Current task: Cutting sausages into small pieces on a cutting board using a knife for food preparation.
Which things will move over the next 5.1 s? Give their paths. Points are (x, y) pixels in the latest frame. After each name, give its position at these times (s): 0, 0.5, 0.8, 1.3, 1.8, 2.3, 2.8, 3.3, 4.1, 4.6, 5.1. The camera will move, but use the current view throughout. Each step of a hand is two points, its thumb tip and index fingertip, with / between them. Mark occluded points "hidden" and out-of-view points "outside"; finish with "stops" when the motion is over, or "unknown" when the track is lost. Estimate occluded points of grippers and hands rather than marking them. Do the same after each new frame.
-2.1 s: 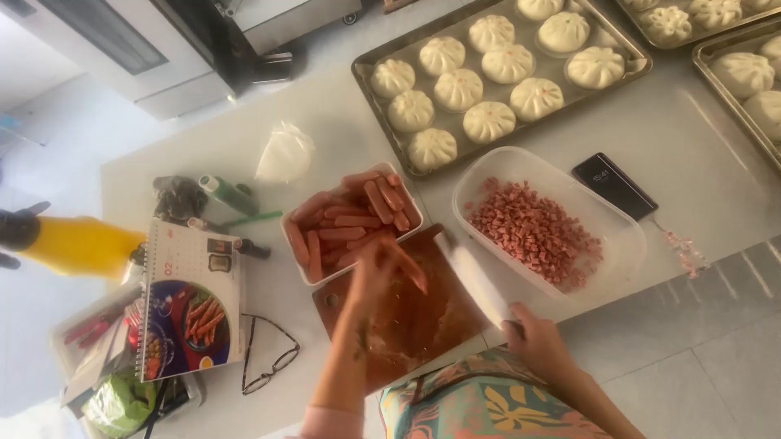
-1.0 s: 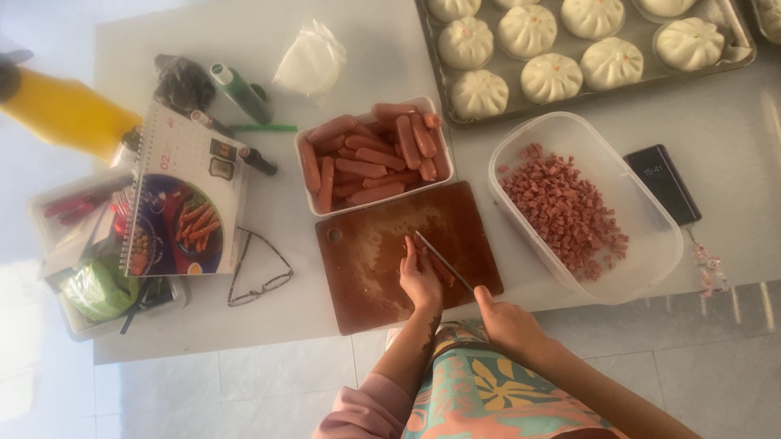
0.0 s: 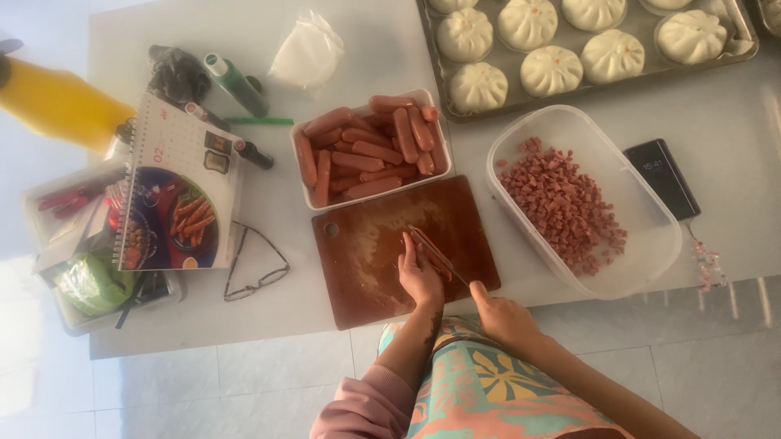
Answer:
kitchen knife: (447, 265) (433, 249) (431, 248) (428, 246) (461, 285) (465, 272) (459, 265) (456, 268) (430, 235) (448, 260) (497, 310)
pink sausage: (430, 255) (430, 256) (430, 248) (430, 249) (432, 251) (434, 256) (437, 253) (434, 253) (430, 243) (439, 241) (442, 229)
left hand: (421, 247)/(404, 234) (419, 247)/(403, 233) (421, 248)/(404, 231) (420, 247)/(405, 233) (416, 252)/(406, 237) (416, 252)/(408, 237) (425, 236)/(411, 227) (425, 242)/(414, 228) (426, 239)/(409, 226) (427, 238)/(410, 227) (451, 240)/(427, 208)
right hand: (484, 310)/(474, 297) (476, 299)/(458, 270) (461, 295)/(450, 262) (466, 303)/(454, 277) (500, 337)/(492, 328) (491, 314)/(491, 314) (488, 310)/(488, 311) (494, 317)/(488, 316) (463, 288)/(456, 261) (485, 322)/(476, 291) (534, 362)/(537, 356)

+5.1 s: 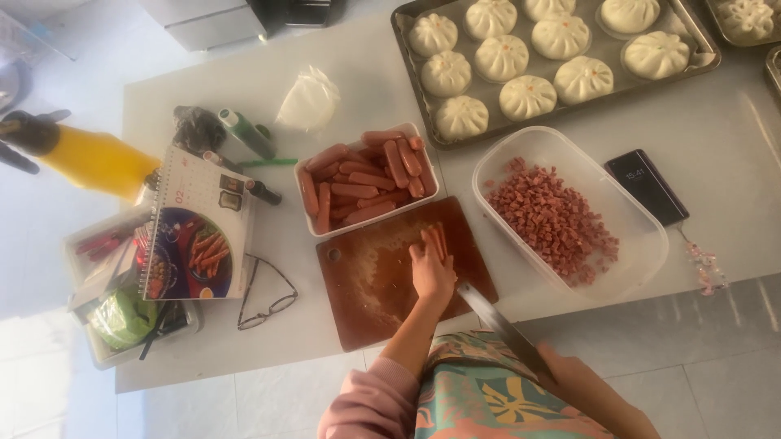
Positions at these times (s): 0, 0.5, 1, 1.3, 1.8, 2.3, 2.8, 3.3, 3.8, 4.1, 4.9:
kitchen knife: (498, 323) (476, 313) (450, 314) (466, 317) (450, 304) (415, 278) (411, 279) (397, 268) (393, 266) (417, 293) (396, 273)
pink sausage: (309, 193) (308, 185) (310, 190) (317, 195) (329, 231) (406, 275) (406, 278) (411, 282) (409, 275) stops
left hand: (447, 257)/(422, 229) (318, 182)/(308, 165) (317, 181)/(305, 168) (297, 170)/(310, 169) (324, 245)/(335, 224) (404, 271)/(388, 267) (391, 272)/(376, 262) (394, 270)/(376, 261) (392, 271)/(376, 261) stops
right hand: (537, 372)/(541, 366) (515, 365)/(522, 359) (482, 354)/(501, 358) (491, 364)/(510, 365) (489, 348)/(493, 346) (445, 318)/(444, 306) (450, 325)/(444, 313) (435, 314)/(425, 289) (430, 314)/(421, 289) (456, 333)/(442, 317) (426, 321)/(415, 293)

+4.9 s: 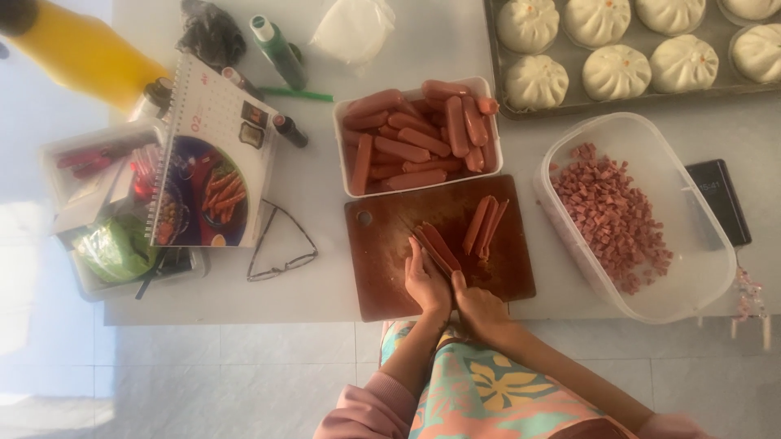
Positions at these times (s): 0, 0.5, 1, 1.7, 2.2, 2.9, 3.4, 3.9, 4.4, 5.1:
kitchen knife: (436, 254) (446, 267) (504, 329) (451, 278) (443, 275) (410, 252) (447, 285) (520, 321) (549, 319) (489, 255)
pink sausage: (438, 250) (440, 252) (443, 253) (424, 262) (424, 269) (416, 260) (420, 259) (433, 235) (477, 230) hidden
left hand: (423, 252)/(410, 237) (425, 250)/(411, 237) (454, 248)/(407, 227) (428, 260)/(401, 247) (423, 264)/(404, 249) (415, 261)/(396, 247) (416, 261)/(395, 247) (442, 253)/(417, 219) (483, 245)/(474, 221) (464, 259)/(466, 235)
right hand: (464, 312)/(453, 279) (484, 326)/(472, 301) (537, 383)/(551, 376) (488, 334)/(481, 307) (485, 328)/(476, 313) (431, 266)/(445, 300) (485, 339)/(473, 313) (556, 373)/(560, 375) (576, 371)/(585, 379) (513, 316)/(507, 296)

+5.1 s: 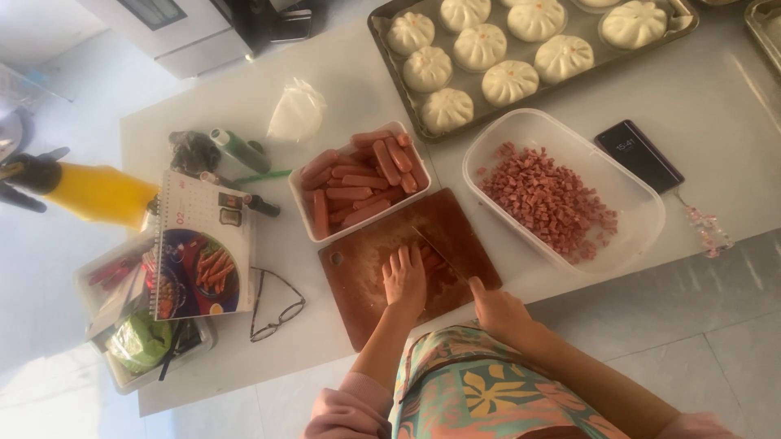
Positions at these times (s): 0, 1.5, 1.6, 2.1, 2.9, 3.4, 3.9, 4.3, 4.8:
kitchen knife: (444, 257) (440, 268) (440, 268) (432, 253) (434, 268) (420, 253) (418, 258) (428, 275) (408, 253)
left hand: (420, 265)/(415, 245) (416, 267)/(409, 253) (419, 269)/(412, 254) (419, 276)/(401, 240) (417, 271)/(402, 253) (412, 282)/(394, 247) (408, 273)/(403, 263) (411, 274)/(396, 262) (411, 279)/(390, 256)
right hand: (480, 306)/(473, 289) (463, 330)/(463, 301) (458, 333)/(467, 301) (471, 303)/(460, 282) (450, 335)/(456, 299) (460, 300)/(452, 280) (449, 299)/(441, 280) (457, 327)/(454, 301) (451, 301)/(443, 283)

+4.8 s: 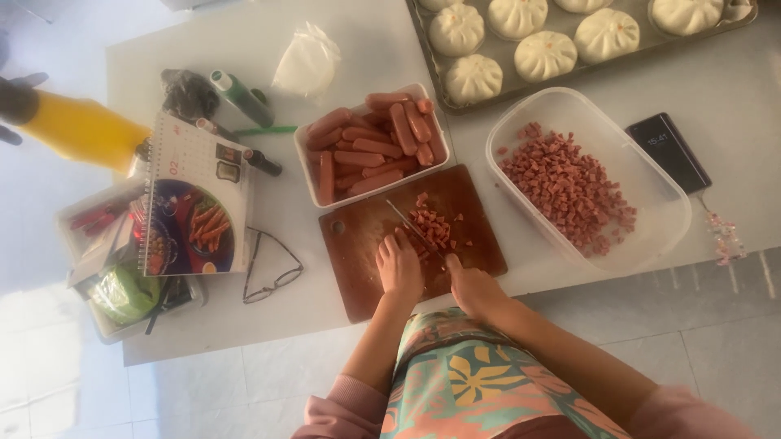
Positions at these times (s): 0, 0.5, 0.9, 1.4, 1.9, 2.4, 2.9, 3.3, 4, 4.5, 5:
kitchen knife: (419, 232) (411, 233) (426, 255) (417, 243) (402, 234) (403, 246) (420, 261) (391, 241) (392, 244) (393, 251) (387, 257)
left hand: (416, 258)/(397, 232) (415, 258)/(404, 249) (408, 252)/(399, 244) (401, 250)/(387, 231) (397, 258)/(393, 242) (399, 261)/(391, 246) (404, 265)/(392, 252) (397, 288)/(382, 245) (399, 276)/(381, 249) (396, 287)/(384, 255) (394, 285)/(384, 262)
right hand: (459, 287)/(451, 267) (436, 243)/(442, 282) (464, 299)/(453, 277) (457, 287)/(445, 269) (439, 275)/(435, 268) (420, 251)/(437, 288) (464, 306)/(448, 280) (439, 283)/(429, 276) (439, 292)/(432, 275) (429, 285)/(421, 279) (431, 290)/(425, 282)

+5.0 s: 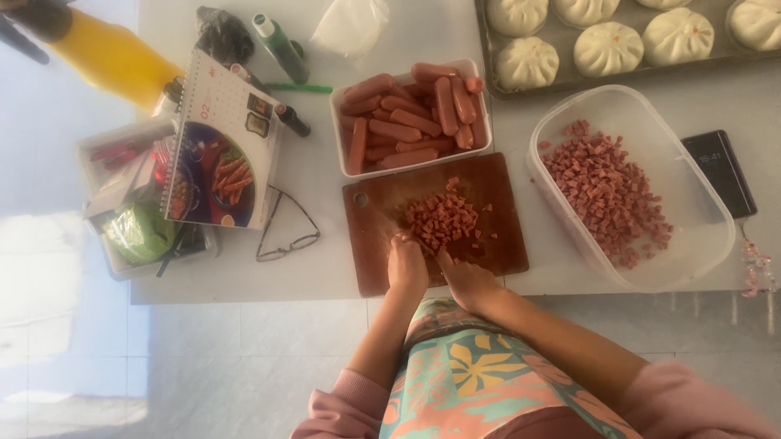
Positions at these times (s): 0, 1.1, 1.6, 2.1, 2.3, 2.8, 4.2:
kitchen knife: (410, 237) (421, 250) (424, 246) (419, 234) (443, 239) (490, 264) (475, 237)
left hand: (409, 265)/(402, 240) (407, 260)/(410, 264) (414, 268)/(417, 260) (422, 269)/(423, 257) (416, 260)/(422, 244) (400, 249)/(425, 210) (456, 272)/(461, 204)
right hand: (451, 277)/(445, 267) (470, 288)/(453, 273) (469, 286)/(455, 270) (450, 273)/(448, 257) (481, 280)/(469, 255) (540, 305)/(532, 277) (477, 284)/(481, 280)

